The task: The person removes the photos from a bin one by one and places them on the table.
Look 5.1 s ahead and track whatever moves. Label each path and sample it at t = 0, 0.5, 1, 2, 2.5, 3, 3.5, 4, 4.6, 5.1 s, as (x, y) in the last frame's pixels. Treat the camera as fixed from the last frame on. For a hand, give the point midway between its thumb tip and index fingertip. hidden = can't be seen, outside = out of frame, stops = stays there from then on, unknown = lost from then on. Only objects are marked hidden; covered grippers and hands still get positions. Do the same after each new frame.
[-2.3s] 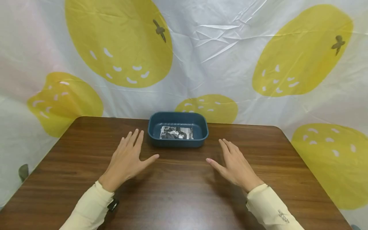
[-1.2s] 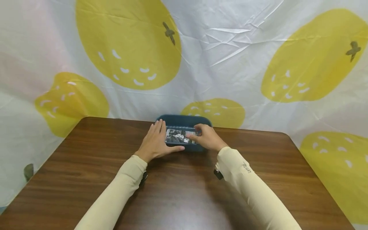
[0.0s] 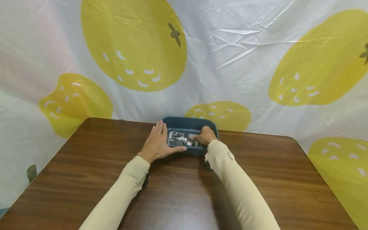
black-and-white photo: (184, 139) (182, 139) (182, 139) (183, 137) (184, 137) (186, 137) (207, 132) (242, 139) (235, 151) (233, 151)
right hand: (197, 134) (196, 134) (194, 135) (197, 133) (198, 131) (200, 127) (219, 121) (251, 129) (244, 140) (242, 140)

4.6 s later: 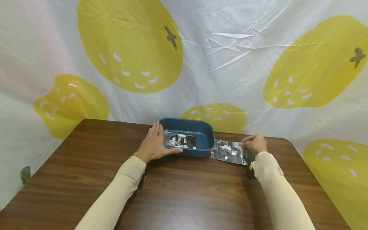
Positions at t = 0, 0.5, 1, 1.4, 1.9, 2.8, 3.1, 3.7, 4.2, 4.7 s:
right hand: (240, 142) (238, 142) (239, 141) (230, 133) (209, 128) (195, 134) stops

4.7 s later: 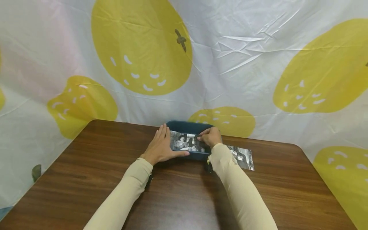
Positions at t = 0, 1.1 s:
black-and-white photo: (189, 142) (213, 135)
right hand: (200, 136) (226, 125)

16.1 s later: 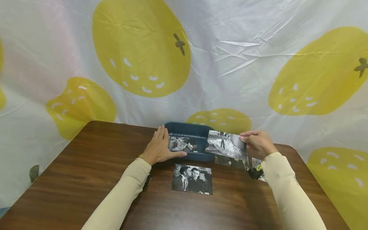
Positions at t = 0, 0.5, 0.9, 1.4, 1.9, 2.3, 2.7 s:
black-and-white photo of a standing figure: (227, 145) (246, 170) (238, 183) (235, 184) stops
right hand: (237, 136) (254, 159) (247, 170) (245, 172) (244, 170) (228, 150) (207, 138)

